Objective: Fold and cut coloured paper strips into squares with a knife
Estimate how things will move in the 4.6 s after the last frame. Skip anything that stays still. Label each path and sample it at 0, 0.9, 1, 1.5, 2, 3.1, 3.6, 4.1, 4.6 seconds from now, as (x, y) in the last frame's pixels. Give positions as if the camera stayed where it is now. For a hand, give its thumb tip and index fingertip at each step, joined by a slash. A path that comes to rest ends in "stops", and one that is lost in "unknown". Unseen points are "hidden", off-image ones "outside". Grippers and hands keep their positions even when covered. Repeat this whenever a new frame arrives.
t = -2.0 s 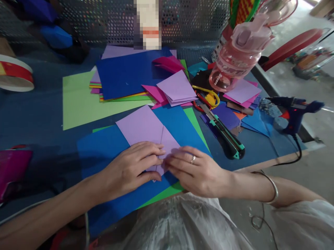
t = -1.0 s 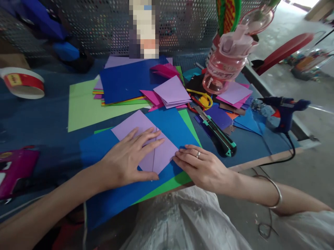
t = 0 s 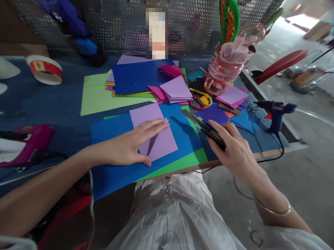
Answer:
light purple paper strip: (153, 131) (154, 132) (154, 132) (153, 131) (153, 131) (151, 132) (149, 133) (146, 132) (144, 131)
black and green utility knife: (208, 131) (201, 153) (199, 153) (197, 154) (197, 155) (194, 159) (193, 159) (191, 158) (187, 155)
left hand: (154, 162)/(168, 124) (166, 145)/(179, 138) (167, 147)/(182, 139) (168, 149)/(182, 140) (169, 148)/(182, 138) (169, 147)/(181, 135) (168, 146)/(178, 132) (166, 143)/(176, 130) (164, 140)/(174, 126)
right hand: (210, 139)/(208, 122) (208, 158)/(195, 147) (204, 160)/(194, 147) (202, 159)/(193, 149) (202, 162)/(194, 150) (199, 167)/(192, 153) (198, 166)/(191, 152) (197, 164)/(190, 152) (193, 161)/(186, 149)

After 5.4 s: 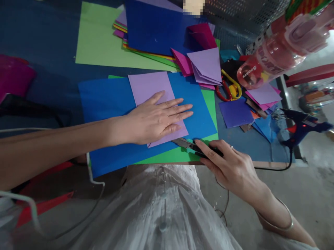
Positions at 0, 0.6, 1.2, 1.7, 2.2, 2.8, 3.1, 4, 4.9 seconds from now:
black and green utility knife: (197, 149) (192, 149) (190, 151) (186, 151) (184, 153) (190, 158) (240, 105) (239, 112) (239, 112)
left hand: (180, 125)/(192, 113) (180, 126)/(193, 113) (181, 127)/(195, 115) (181, 127)/(195, 114) (181, 128)/(196, 116) (180, 128)/(194, 116) (181, 123)/(192, 108) (177, 95)/(176, 96) (146, 73)/(152, 64)
right hand: (205, 156)/(197, 142) (201, 157)/(193, 143) (198, 159)/(189, 145) (194, 160)/(186, 146) (193, 160)/(184, 146) (208, 163)/(195, 146) (241, 117)/(244, 101) (175, 122)/(177, 113) (178, 111)/(178, 100)

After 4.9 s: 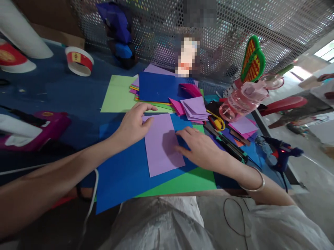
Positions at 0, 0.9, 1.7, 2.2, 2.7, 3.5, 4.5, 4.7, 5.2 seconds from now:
light purple paper strip: (162, 144) (161, 144) (173, 143) (167, 144) (162, 148) (162, 146) (159, 143) (161, 141) (163, 139)
left hand: (152, 118)/(156, 112) (153, 121)/(154, 109) (176, 167)/(180, 142) (157, 164)/(176, 164) (153, 173)/(171, 173) (159, 158)/(154, 160) (173, 192)/(185, 159) (172, 192)/(187, 159) (166, 191)/(185, 158)
right hand: (176, 143)/(176, 135) (170, 153)/(170, 133) (188, 160)/(179, 153) (187, 161)/(177, 156) (185, 174)/(178, 170) (188, 161)/(189, 166) (187, 154)/(184, 144) (189, 158)/(186, 150) (192, 167)/(187, 160)

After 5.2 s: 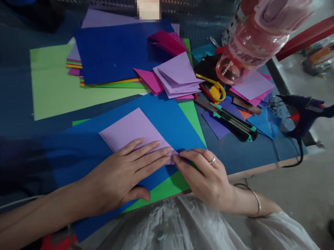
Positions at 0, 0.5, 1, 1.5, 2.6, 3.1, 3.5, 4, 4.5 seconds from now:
left hand: (155, 200)/(172, 158) (157, 200)/(172, 154) (155, 195)/(170, 154) (155, 194)/(171, 158) (159, 190)/(173, 157) (158, 196)/(173, 158) stops
right hand: (182, 165)/(175, 158) (181, 155)/(180, 150) (184, 163)/(177, 161) (184, 168)/(177, 168) (184, 171)/(179, 161) (184, 175)/(178, 167) (183, 175)/(179, 169) (192, 178)/(187, 173) (189, 179)/(183, 173)

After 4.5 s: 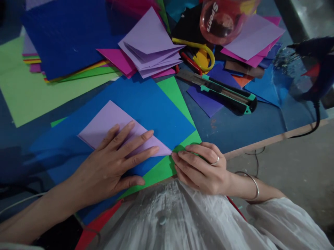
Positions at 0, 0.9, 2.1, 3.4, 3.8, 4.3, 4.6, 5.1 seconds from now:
light purple paper strip: (117, 133) (118, 133) (117, 136) (122, 141) (118, 142) (113, 143) (114, 144) (116, 138)
left hand: (146, 182)/(159, 148) (148, 183)/(160, 148) (149, 178)/(161, 151) (169, 201)/(163, 162) (145, 205)/(132, 168) (128, 197)/(98, 178) (148, 191)/(146, 172) (151, 193)/(149, 169)
right hand: (178, 164)/(171, 158) (176, 164)/(173, 159) (167, 165)/(163, 161) (167, 166)/(162, 161) (166, 164)/(159, 160) (167, 164)/(158, 161) (168, 164)/(159, 158) (159, 167)/(153, 163)

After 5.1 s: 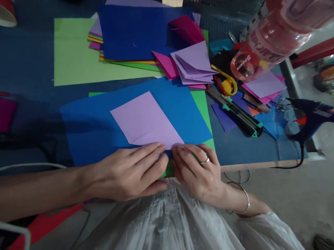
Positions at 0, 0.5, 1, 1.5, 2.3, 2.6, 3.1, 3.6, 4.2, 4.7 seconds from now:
light purple paper strip: (146, 124) (147, 123) (148, 126) (145, 126) (144, 128) (148, 128) (143, 119) (147, 93) (148, 83) (154, 94)
left hand: (164, 181)/(167, 159) (164, 181)/(165, 157) (165, 178)/(167, 160) (163, 188)/(165, 158) (112, 152)/(118, 138) (149, 130)/(150, 110) (144, 99)/(134, 77) (128, 72)/(119, 60) (163, 120)/(162, 109) (166, 132)/(167, 110)
right hand: (174, 160)/(170, 155) (194, 160)/(189, 154) (204, 159)/(199, 158) (173, 144)/(171, 132) (170, 139)/(173, 125) (165, 143)/(172, 128) (168, 128)/(169, 115) (169, 116)/(193, 124) (162, 127)/(172, 130) (160, 140)/(178, 138)

